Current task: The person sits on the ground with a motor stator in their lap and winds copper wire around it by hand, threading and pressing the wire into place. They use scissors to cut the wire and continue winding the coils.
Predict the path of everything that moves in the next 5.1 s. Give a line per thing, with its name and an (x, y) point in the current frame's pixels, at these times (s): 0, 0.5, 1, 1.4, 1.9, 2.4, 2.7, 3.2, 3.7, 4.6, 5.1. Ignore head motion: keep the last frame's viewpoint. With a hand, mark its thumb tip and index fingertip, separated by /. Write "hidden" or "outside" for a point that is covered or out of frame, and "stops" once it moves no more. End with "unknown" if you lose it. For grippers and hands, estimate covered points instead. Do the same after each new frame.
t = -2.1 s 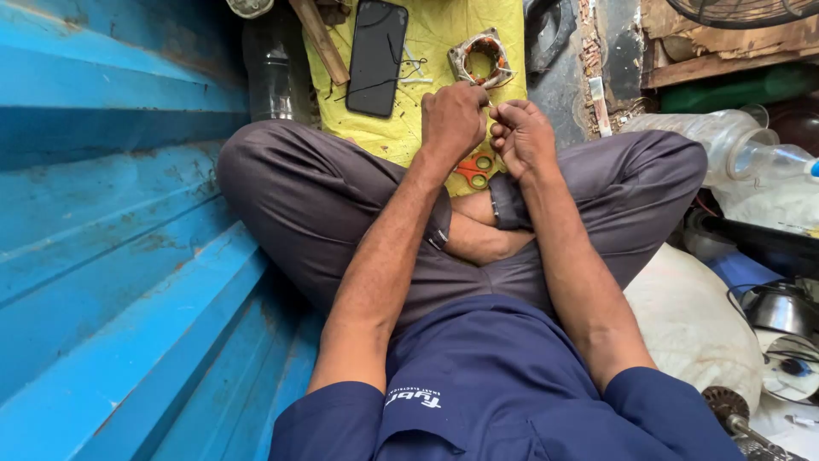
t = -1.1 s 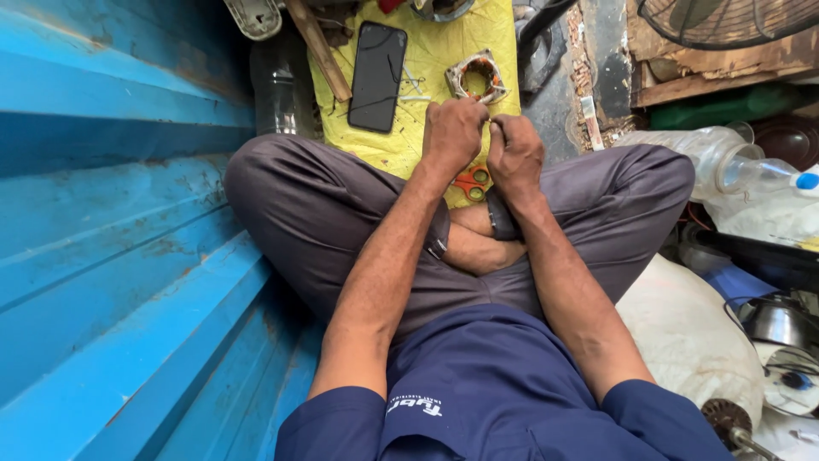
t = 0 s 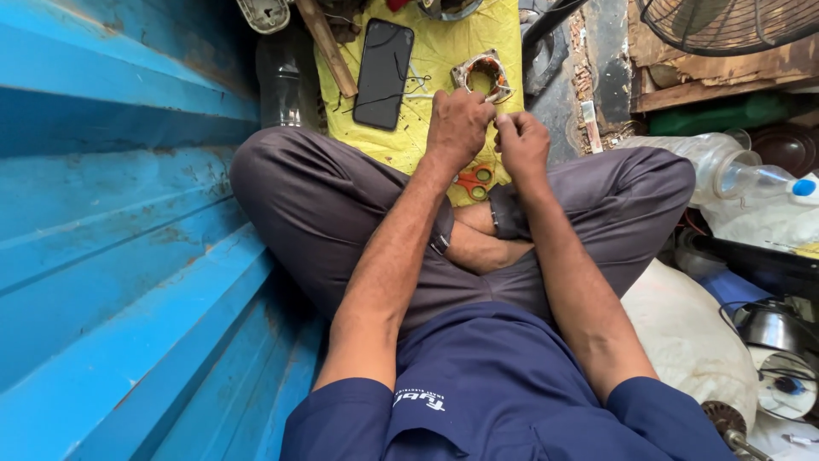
right hand: (501, 116)/(499, 124) (495, 126)/(503, 114) (506, 124)/(511, 111) (510, 118)/(505, 128) (503, 117)/(498, 126) (501, 119)/(498, 123) (515, 119)/(523, 114) (499, 119)/(511, 107) (502, 125)/(511, 107) (504, 116)/(494, 122) (502, 117)/(496, 125)

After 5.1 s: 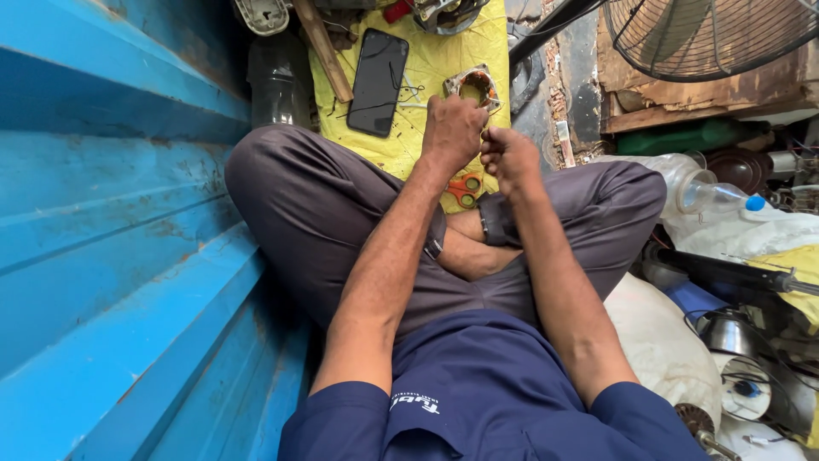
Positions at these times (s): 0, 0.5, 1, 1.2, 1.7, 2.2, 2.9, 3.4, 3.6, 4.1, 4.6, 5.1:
thin red lead wire: hidden hidden hidden hidden hidden hidden hidden hidden (486, 147) (489, 135) (493, 124) (498, 121)
right hand: (494, 129)/(488, 136) (493, 128)/(487, 134) (493, 128)/(492, 132) (497, 127)/(492, 139) (503, 125)/(495, 133) (500, 129)/(492, 136) (491, 131)/(501, 115) (497, 119)/(497, 130) (494, 119)/(486, 136) (490, 125)/(493, 127) (510, 103)/(508, 99) (489, 134)/(492, 126)

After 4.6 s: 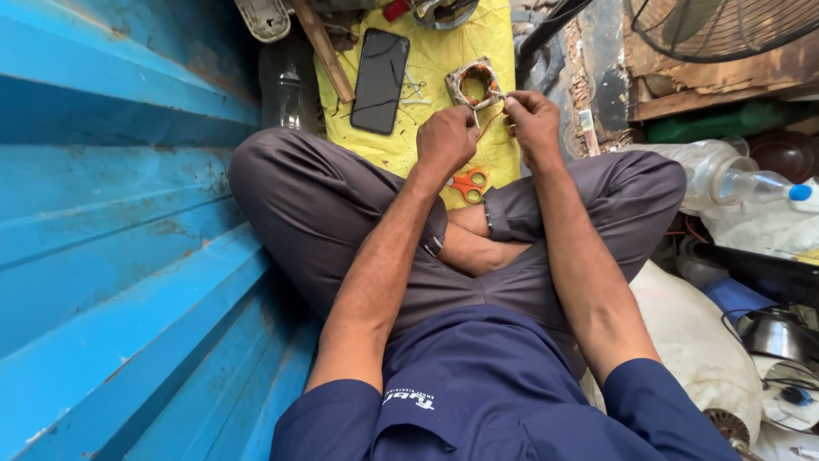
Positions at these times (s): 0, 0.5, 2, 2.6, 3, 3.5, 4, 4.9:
motor stator with copper coils: (475, 85) (475, 84) (474, 83) (476, 88) (475, 88) (473, 86) (472, 82) (492, 94)
thin red lead wire: (491, 122) (494, 119) (489, 152) (479, 153) (473, 153) (469, 150) (465, 151) (506, 148)
left hand: (478, 130)/(471, 123) (473, 127)/(468, 125) (475, 126)/(472, 125) (475, 128)/(474, 123) (473, 125)/(469, 122) (473, 130)/(464, 128) (476, 133)/(465, 133) (496, 119)/(489, 115)
right hand: (509, 100)/(507, 96) (485, 133)/(488, 124) (483, 129)/(482, 122) (486, 122)/(488, 119) (487, 118)/(476, 121) (473, 118)/(469, 123) (469, 116)/(469, 125) (511, 111)/(510, 103)

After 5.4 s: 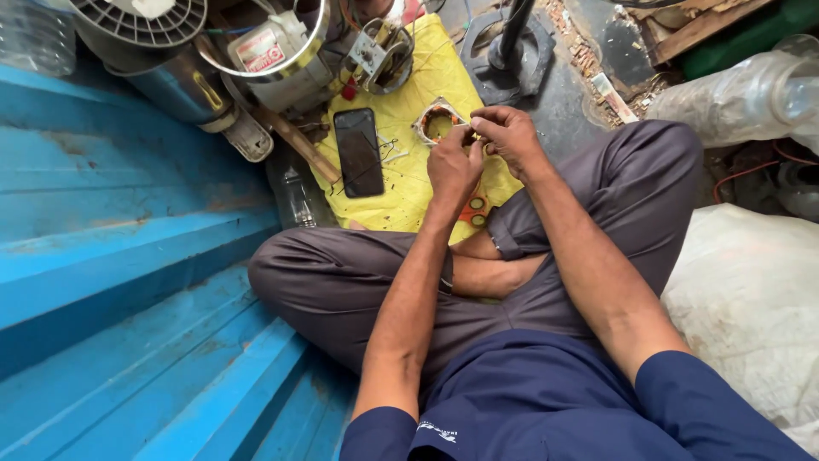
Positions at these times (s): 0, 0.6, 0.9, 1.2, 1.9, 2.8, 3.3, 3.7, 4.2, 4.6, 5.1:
motor stator with copper coils: (440, 124) (440, 126) (439, 124) (440, 127) (435, 127) (437, 129) (438, 128) (437, 130) (448, 125) (443, 136) (438, 141)
thin red lead wire: (485, 156) (486, 153) (483, 151) (484, 153) (481, 158) (486, 157) (489, 157) (495, 170) (497, 191) (506, 187) (490, 216)
left hand: (481, 140)/(471, 131) (474, 141)/(470, 137) (472, 141)/(468, 134) (472, 139)/(470, 134) (469, 139)/(468, 135) (481, 151)/(470, 140) (486, 165)/(475, 143) (493, 203)/(486, 198) (443, 160)/(449, 151) (449, 171)/(456, 170) (369, 163)/(342, 144)
right hand: (478, 120)/(474, 117) (480, 126)/(480, 123) (484, 130)/(484, 125) (485, 128)/(486, 126) (481, 128)/(476, 125) (479, 128)/(474, 128) (476, 128)/(472, 132) (473, 127)/(473, 133) (504, 160)/(505, 154) (522, 166)/(521, 157) (550, 221)/(563, 198)

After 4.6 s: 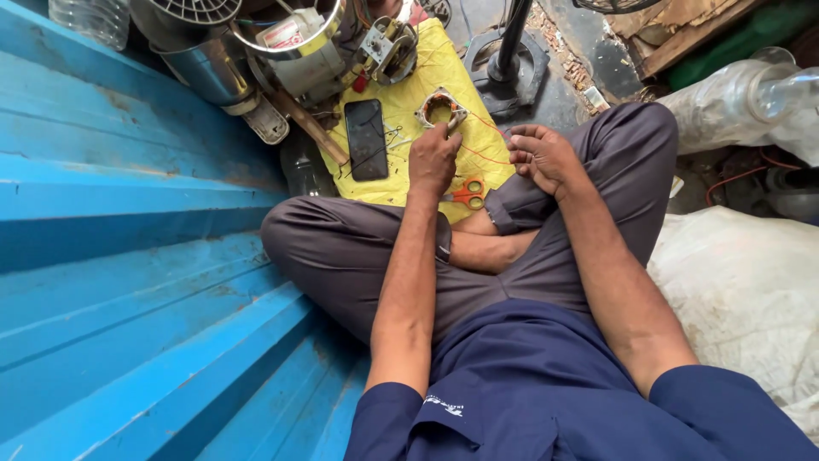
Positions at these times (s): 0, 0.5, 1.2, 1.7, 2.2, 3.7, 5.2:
thin red lead wire: (499, 159) (483, 176) (483, 176) (483, 176) (483, 176) (483, 176) (475, 187)
left hand: (446, 144)/(453, 143) (372, 120)/(348, 101) (367, 172)/(369, 166) (371, 168)/(370, 162) (371, 168)/(366, 161) (390, 112)/(388, 107) (479, 173)/(475, 173)
right hand: (514, 140)/(513, 133) (532, 156)/(543, 136) (653, 270)/(664, 245) (647, 244)/(647, 242) (582, 260)/(584, 275) (463, 191)/(471, 184) (489, 160)/(491, 164)

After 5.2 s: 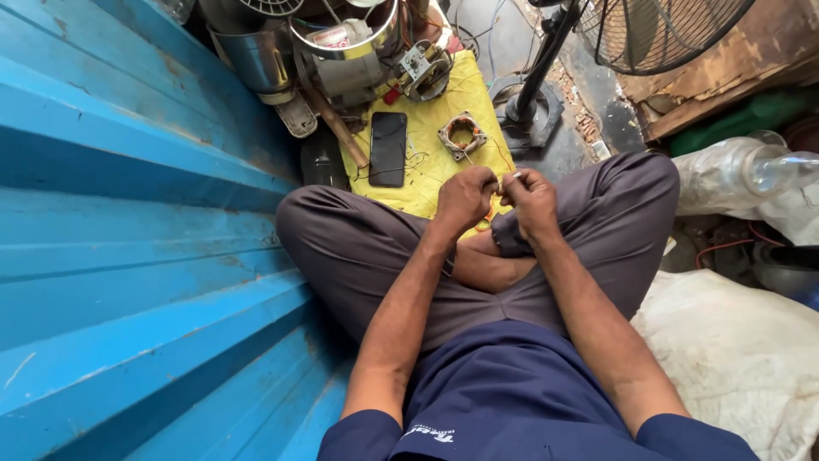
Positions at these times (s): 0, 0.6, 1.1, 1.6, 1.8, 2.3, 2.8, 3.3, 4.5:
thin red lead wire: (499, 175) (500, 198) (472, 148) (450, 110) stops
thin black lead wire: (390, 169) (390, 169) (390, 169) (390, 169) (390, 169) (385, 169) (376, 158) (445, 144) (466, 296)
left hand: (494, 184)/(491, 184) (456, 155)/(449, 152) (464, 166)/(457, 166) (458, 163)/(449, 165) (421, 130)/(409, 130) (417, 137)/(420, 138) (418, 151)/(422, 144) (415, 140)/(414, 140) (455, 371)/(454, 369)
right hand: (504, 176)/(504, 180) (518, 184)/(515, 178) (468, 162)/(464, 176) (498, 155)/(496, 163) (549, 148)/(552, 139) (461, 216)/(460, 198) (479, 185)/(479, 174) (493, 153)/(492, 160) (447, 276)/(428, 237)

